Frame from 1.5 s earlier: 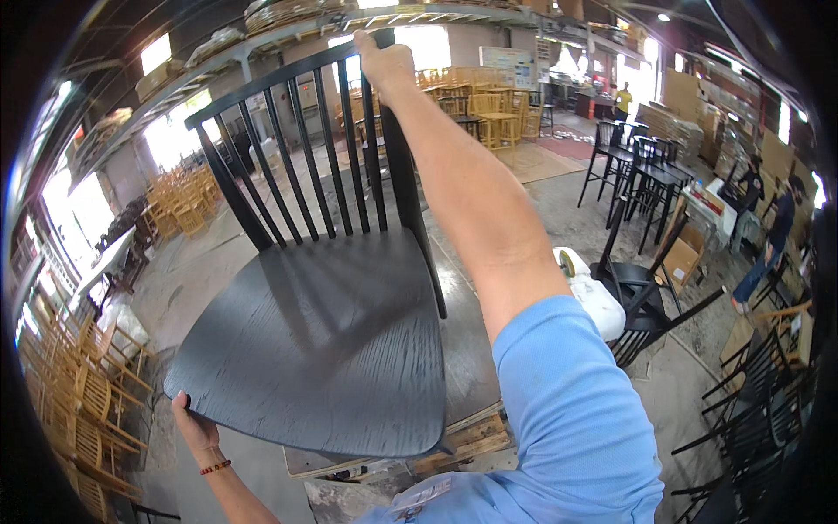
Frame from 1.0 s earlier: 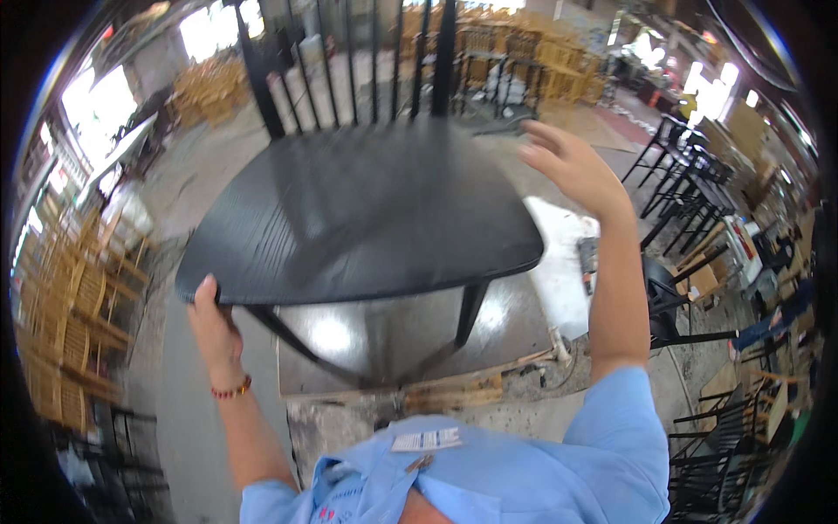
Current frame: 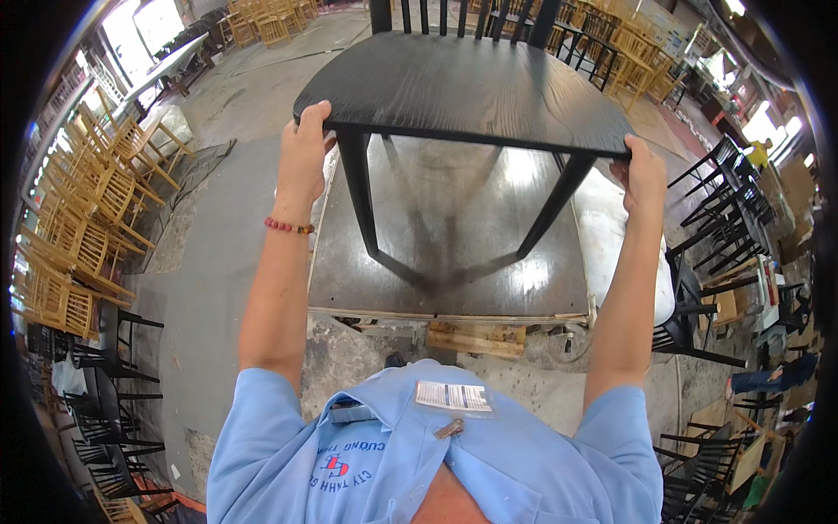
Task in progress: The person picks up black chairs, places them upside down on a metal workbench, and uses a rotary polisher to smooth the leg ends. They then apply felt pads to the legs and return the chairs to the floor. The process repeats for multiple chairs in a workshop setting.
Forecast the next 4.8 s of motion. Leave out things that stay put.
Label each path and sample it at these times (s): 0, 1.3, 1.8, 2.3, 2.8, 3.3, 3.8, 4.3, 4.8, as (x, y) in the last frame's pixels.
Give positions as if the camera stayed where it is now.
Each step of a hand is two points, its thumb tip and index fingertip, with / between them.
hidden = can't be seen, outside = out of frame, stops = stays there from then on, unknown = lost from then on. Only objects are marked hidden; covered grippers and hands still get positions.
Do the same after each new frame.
black spindle-back wooden chair: (458, 89) (477, 118) (455, 112) (483, 144) (495, 88) (505, 62) (509, 53) stops
left hand: (322, 101)/(332, 108) (297, 94)/(298, 97) (292, 92)/(295, 95) (313, 106)/(329, 104) (365, 66)/(375, 65) (390, 65)/(391, 62) (407, 62)/(411, 61) stops
right hand: (629, 131)/(620, 138) (517, 335)/(513, 340) (574, 349)/(570, 348) (548, 210)/(558, 213) (528, 167)/(531, 171) (526, 154)/(529, 157) (527, 148)/(530, 151) (525, 145)/(529, 147) (521, 143)/(524, 144)

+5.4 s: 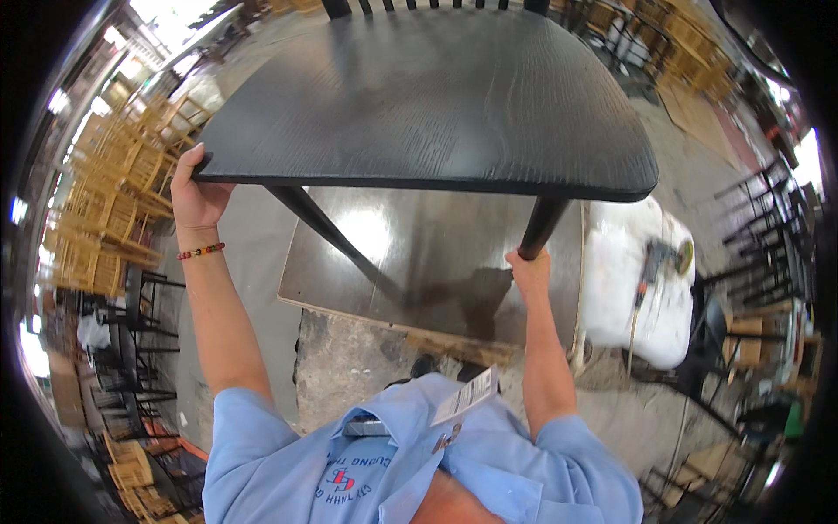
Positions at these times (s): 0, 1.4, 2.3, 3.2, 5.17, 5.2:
black spindle-back wooden chair: (432, 98) (548, 88) stops
black spindle-back wooden chair: (704, 341) (704, 341) (710, 355) (737, 372) hidden hidden
left hand: (202, 140)/(224, 127) (558, 414)/(555, 404) (713, 443)/(715, 438) unknown
right hand: (514, 250)/(521, 250) (580, 479)/(580, 477) (631, 496)/(626, 496) (705, 446)/(690, 444) unknown

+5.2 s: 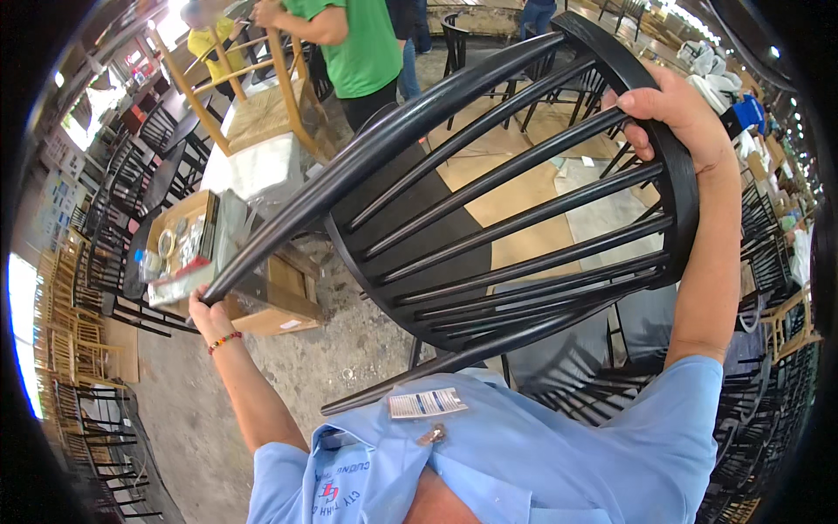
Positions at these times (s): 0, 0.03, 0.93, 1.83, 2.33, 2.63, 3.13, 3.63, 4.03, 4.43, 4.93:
black spindle-back wooden chair: (426, 242) (436, 223) (533, 96) (533, 206) (532, 327) hidden hidden hidden hidden hidden hidden
left hand: (193, 285)/(197, 289) (202, 279)/(205, 281) (443, 231)/(442, 239) (378, 378)/(379, 381) (428, 502)/(425, 499) outside outside outside outside outside unknown
right hand: (620, 99)/(610, 91) (617, 85)/(607, 79) (554, 72)/(538, 60) (572, 251)/(568, 234) (342, 376)/(311, 315) unknown

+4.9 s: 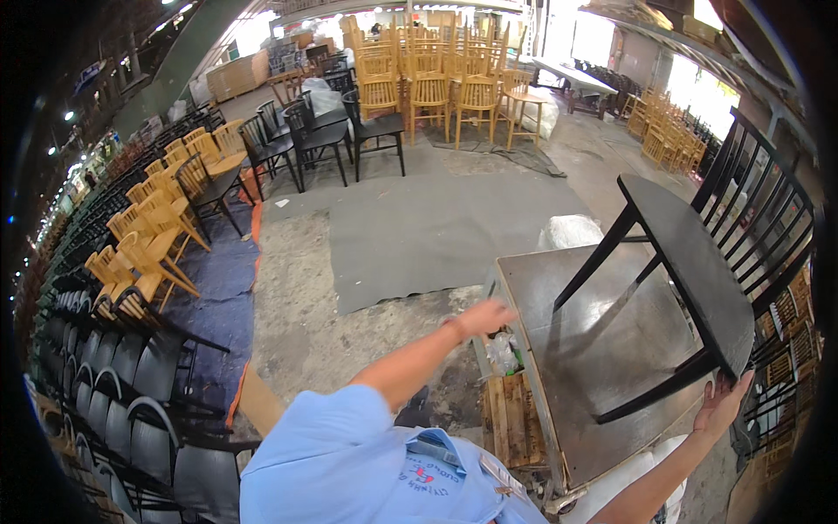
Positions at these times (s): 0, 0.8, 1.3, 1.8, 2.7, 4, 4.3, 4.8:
black spindle-back wooden chair: (694, 269) (678, 235) (680, 231) (655, 253) hidden hidden hidden outside
left hand: (514, 318)/(502, 317) (645, 201)/(644, 210) (610, 183)/(616, 187) (521, 269)/(534, 256) (675, 311)/(665, 325) unknown
right hand: (747, 374)/(736, 365) (743, 407)/(739, 403) (711, 400)/(717, 390) unknown

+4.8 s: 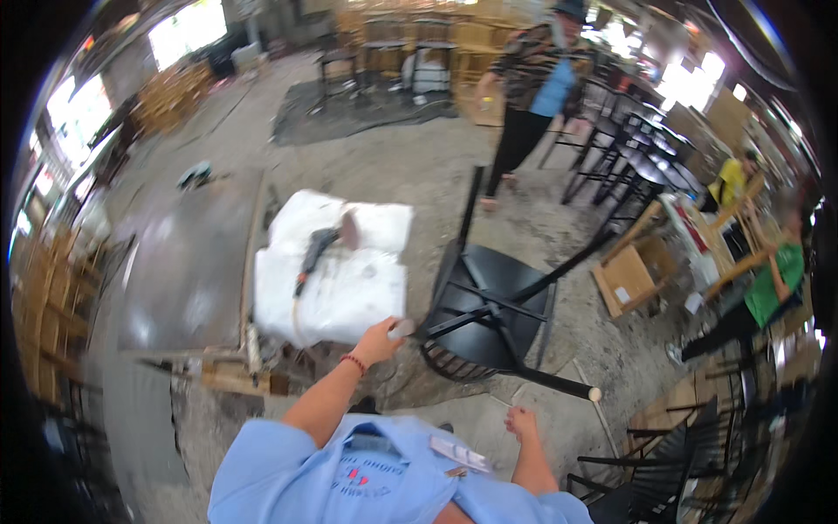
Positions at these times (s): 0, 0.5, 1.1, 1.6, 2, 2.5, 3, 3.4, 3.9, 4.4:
black spindle-back wooden chair: (487, 308) (476, 303) (476, 303) (476, 303) (476, 303) (466, 289) (461, 285) (459, 288) (458, 296) (522, 326)
rotary polisher with yellow-green disc: (323, 242) (323, 239) (330, 222) (462, 287) (505, 376) (400, 342) (447, 332) (467, 333) (566, 340) (675, 430)
left hand: (404, 338)/(403, 325) (314, 280)/(306, 278) (327, 260)/(326, 245) (419, 395)/(410, 345) (421, 406)/(429, 378) (440, 345)/(444, 337) (443, 349)/(442, 335) (443, 349)/(440, 336) (434, 347)/(435, 333) (508, 374)/(514, 361)
right hand: (510, 409)/(509, 409) (437, 475)/(439, 473) (452, 359)/(469, 337) (421, 308)/(483, 277) (502, 388)/(534, 374) (410, 363)/(441, 337) (448, 345)/(485, 329) (463, 344)/(497, 330) (559, 341)/(584, 335) (672, 441)/(684, 430)

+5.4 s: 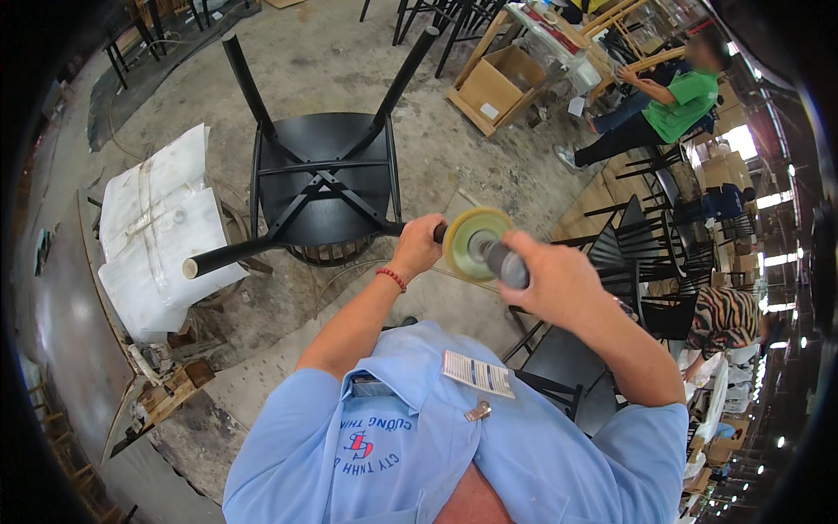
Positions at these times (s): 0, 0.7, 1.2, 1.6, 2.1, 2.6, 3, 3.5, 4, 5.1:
black spindle-back wooden chair: (325, 177) (319, 180) (327, 179) (361, 180) (375, 198) (369, 207) (370, 219) (365, 226) (360, 226) (407, 173)
rotary polisher with yellow-green disc: (498, 257) (511, 220) (546, 137) (508, 138) (502, 209) (505, 215) (496, 194) (502, 217) (487, 200) (469, 61)
left hand: (451, 244)/(445, 228) (453, 243)/(448, 230) (458, 244)/(452, 229) (445, 229)/(432, 225) (432, 220)/(420, 215) (430, 217)/(410, 213) (428, 213)/(405, 211) (426, 212)/(403, 208) (429, 213)/(405, 210) (437, 229)/(425, 230)
right hand: (510, 281)/(513, 245) (520, 234)/(527, 200) (553, 150)/(552, 127) (528, 148)/(512, 118) (524, 201)/(501, 195) (526, 203)/(497, 198) (517, 189)/(486, 177) (523, 209)/(487, 203) (514, 190)/(474, 177) (486, 60)/(460, 41)

